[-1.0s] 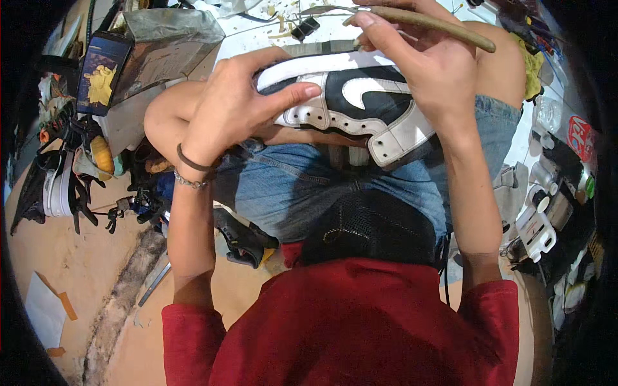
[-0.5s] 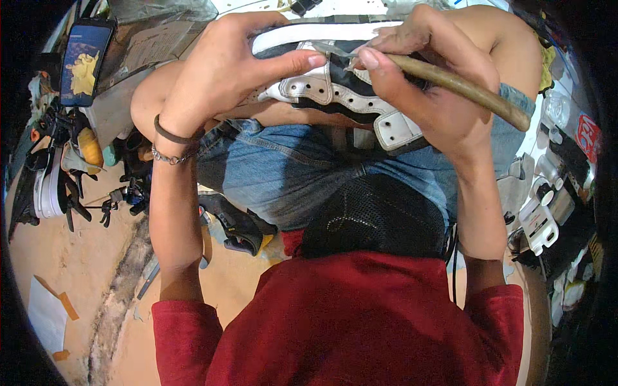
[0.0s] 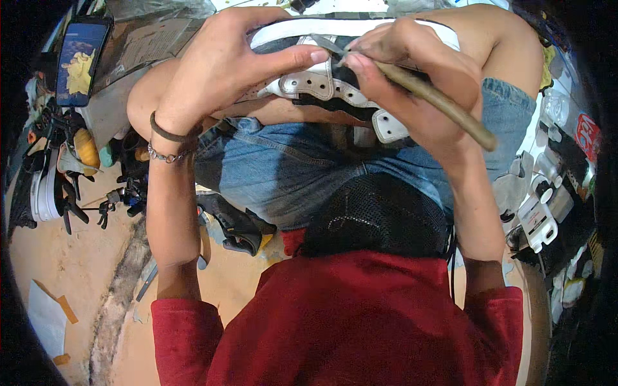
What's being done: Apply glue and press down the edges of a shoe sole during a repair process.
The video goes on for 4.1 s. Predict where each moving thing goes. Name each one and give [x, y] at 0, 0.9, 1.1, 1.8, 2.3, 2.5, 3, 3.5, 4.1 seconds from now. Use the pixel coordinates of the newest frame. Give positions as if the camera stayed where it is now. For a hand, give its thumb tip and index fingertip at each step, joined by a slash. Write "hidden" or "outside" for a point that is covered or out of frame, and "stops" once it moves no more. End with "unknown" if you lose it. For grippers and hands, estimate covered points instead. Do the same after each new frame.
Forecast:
black and white sneaker: [340, 72] [339, 75] [340, 74] [343, 73] [345, 72] [345, 72] [346, 71] [348, 70] [353, 67]
wooden-handled knife: [406, 80] [416, 84] [402, 93] [386, 116] [389, 122] [391, 131] [392, 135] [391, 146] [380, 139]
right hand: [354, 57]/[382, 63] [373, 60]/[386, 62] [370, 73]/[383, 74] [368, 114]/[360, 91] [366, 112]/[355, 89] [364, 118]/[354, 98] [363, 122]/[355, 96] [362, 120]/[356, 103] [350, 121]/[344, 101]

